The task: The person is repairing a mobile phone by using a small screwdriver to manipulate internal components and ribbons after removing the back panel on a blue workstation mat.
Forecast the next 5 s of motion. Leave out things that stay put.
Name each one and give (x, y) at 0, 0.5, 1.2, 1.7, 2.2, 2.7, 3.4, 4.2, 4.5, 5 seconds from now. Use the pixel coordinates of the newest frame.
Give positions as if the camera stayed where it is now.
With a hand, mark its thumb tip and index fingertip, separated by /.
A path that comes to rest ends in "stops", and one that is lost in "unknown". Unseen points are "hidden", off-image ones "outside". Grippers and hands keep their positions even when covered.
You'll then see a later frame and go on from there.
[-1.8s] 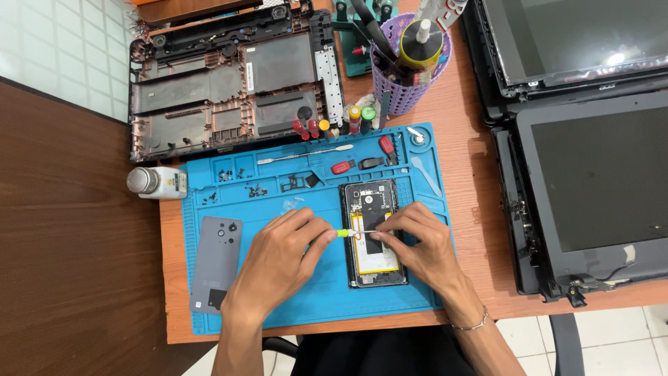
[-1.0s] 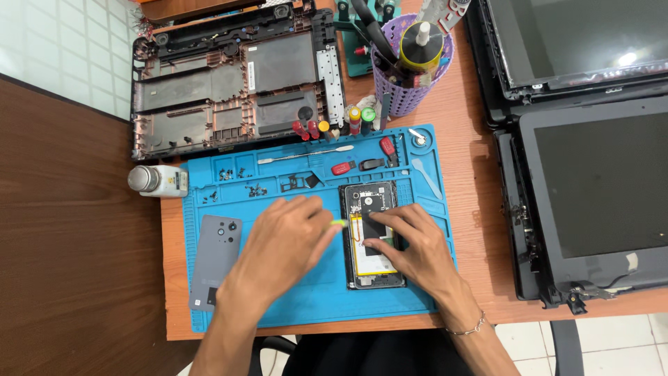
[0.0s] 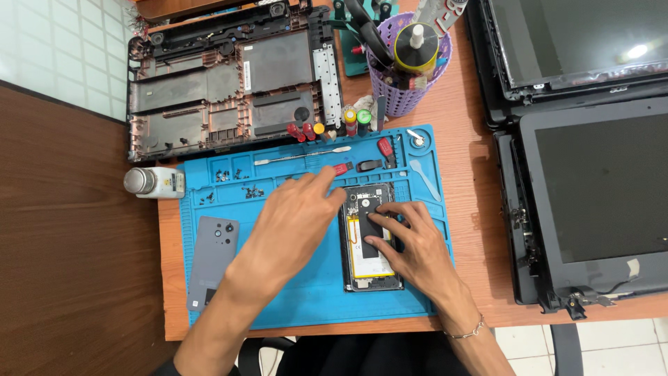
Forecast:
small lime-green screwdriver: hidden hidden hidden hidden hidden hidden hidden (262, 255) (285, 249) (313, 242)
left hand: (329, 208)/(327, 205) (331, 214)/(334, 198) (343, 207)/(327, 202) (331, 210)/(333, 198) (333, 214)/(334, 203) (334, 207)/(335, 200) (334, 205)/(333, 199) (257, 262)/(251, 261) (273, 255)/(270, 255) (299, 246)/(296, 247)
right hand: (369, 242)/(371, 217) (369, 242)/(371, 217) (369, 242)/(371, 218) (370, 244)/(372, 219) (370, 243)/(372, 218) (369, 243)/(372, 219) (369, 245)/(371, 220) (335, 256)/(330, 229) (338, 255)/(336, 228) (355, 242)/(353, 234)

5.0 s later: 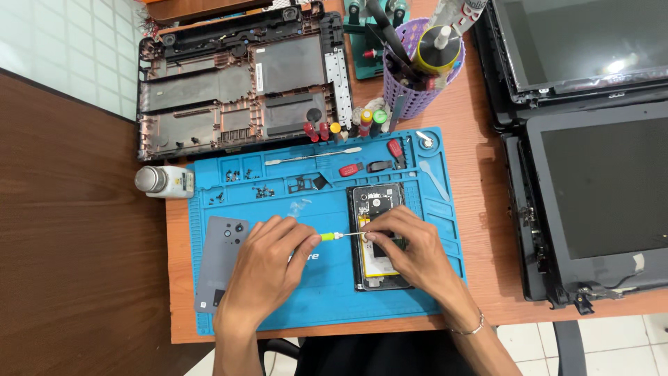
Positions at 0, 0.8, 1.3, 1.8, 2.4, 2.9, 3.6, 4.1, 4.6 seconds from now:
small lime-green screwdriver: (328, 237) (341, 232) (338, 191) (349, 187) hidden hidden hidden hidden hidden
left hand: (315, 241)/(311, 241) (338, 239)/(325, 235) (338, 198)/(322, 198) (344, 194)/(337, 190) (343, 195)/(346, 178) (353, 193)/(352, 183) (348, 193)/(347, 187) stops
right hand: (368, 238)/(367, 230) (371, 235)/(370, 226) (376, 232)/(377, 208) stops

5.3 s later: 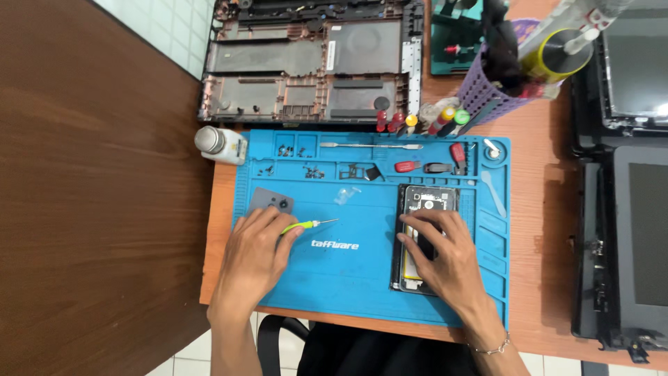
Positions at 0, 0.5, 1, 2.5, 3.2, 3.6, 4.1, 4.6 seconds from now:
small lime-green screwdriver: (307, 225) (321, 231) (364, 236) (401, 217) (412, 193) (426, 205) (418, 211) (417, 214)
left hand: (301, 230)/(295, 227) (315, 238)/(309, 233) (356, 241)/(350, 234) (398, 225)/(384, 222) (410, 198)/(396, 195) (422, 211)/(407, 206) (421, 218)/(404, 211) (416, 221)/(400, 215)
right hand: (401, 238)/(403, 217) (397, 241)/(402, 219) (405, 244)/(407, 232) (422, 235)/(434, 213) (431, 228)/(441, 204) (436, 224)/(444, 201) (436, 224)/(440, 213) (435, 226)/(440, 217)

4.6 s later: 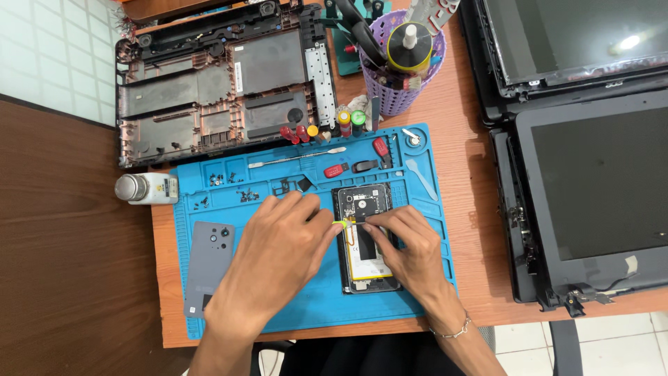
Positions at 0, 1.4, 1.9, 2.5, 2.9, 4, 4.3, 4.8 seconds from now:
small lime-green screwdriver: (342, 223) (334, 202) (344, 215) (344, 222) (340, 218) (335, 202) (343, 214) (347, 221)
left hand: (335, 233)/(320, 230) (331, 207)/(323, 205) (330, 222)/(329, 219) (339, 231)/(329, 226) (335, 226)/(320, 225) (334, 207)/(322, 208) (339, 221)/(326, 220) (343, 228)/(330, 230)
right hand: (369, 228)/(371, 220) (364, 232)/(366, 209) (365, 227)/(369, 210) (374, 226)/(374, 219) (365, 236)/(370, 206) (364, 235)/(366, 206) (365, 231)/(369, 208) (369, 226)/(371, 217)

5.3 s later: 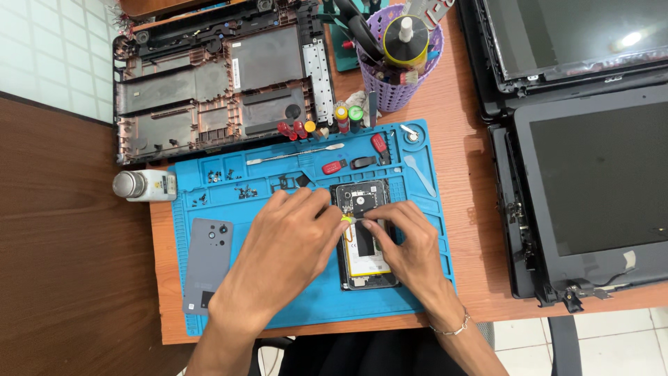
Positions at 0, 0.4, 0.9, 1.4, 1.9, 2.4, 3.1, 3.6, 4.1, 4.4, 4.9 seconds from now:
small lime-green screwdriver: (345, 218) (335, 235) (334, 239) (337, 230) (338, 229) (337, 232) (332, 206) (333, 197) stops
left hand: (341, 227)/(329, 226) (332, 241)/(321, 240) (332, 242)/(321, 243) (331, 239)/(319, 236) (331, 238)/(317, 237) (330, 240)/(318, 239) (329, 210)/(319, 212) (330, 202)/(320, 202) stops
right hand: (366, 224)/(369, 213) (374, 219)/(373, 209) (372, 221)/(369, 210) (359, 238)/(362, 222) (364, 234)/(365, 226) (363, 235)/(365, 226) (364, 229)/(368, 206) stops

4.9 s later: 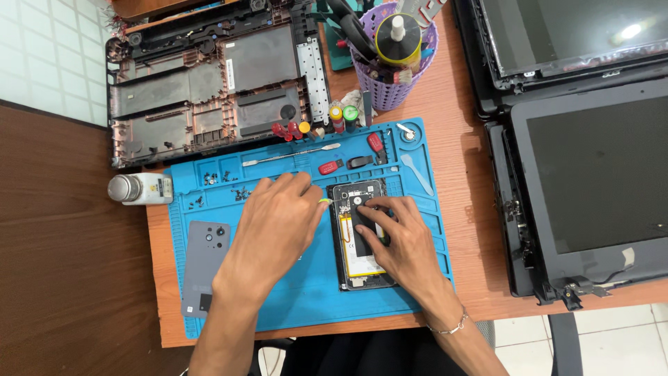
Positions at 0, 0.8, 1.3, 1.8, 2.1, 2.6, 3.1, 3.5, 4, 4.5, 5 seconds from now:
small lime-green screwdriver: (325, 202) (340, 218) (340, 221) (341, 222) (341, 221) (327, 200) (332, 200) hidden hidden hidden hidden
left hand: (324, 207)/(312, 206) (336, 228)/(323, 226) (336, 231)/(322, 228) (338, 231)/(329, 224) (337, 229)/(325, 225) (326, 206)/(313, 207) (330, 203)/(318, 204) (336, 209)/(327, 198) (336, 212)/(337, 193) (336, 205)/(331, 186) (334, 208)/(336, 192)

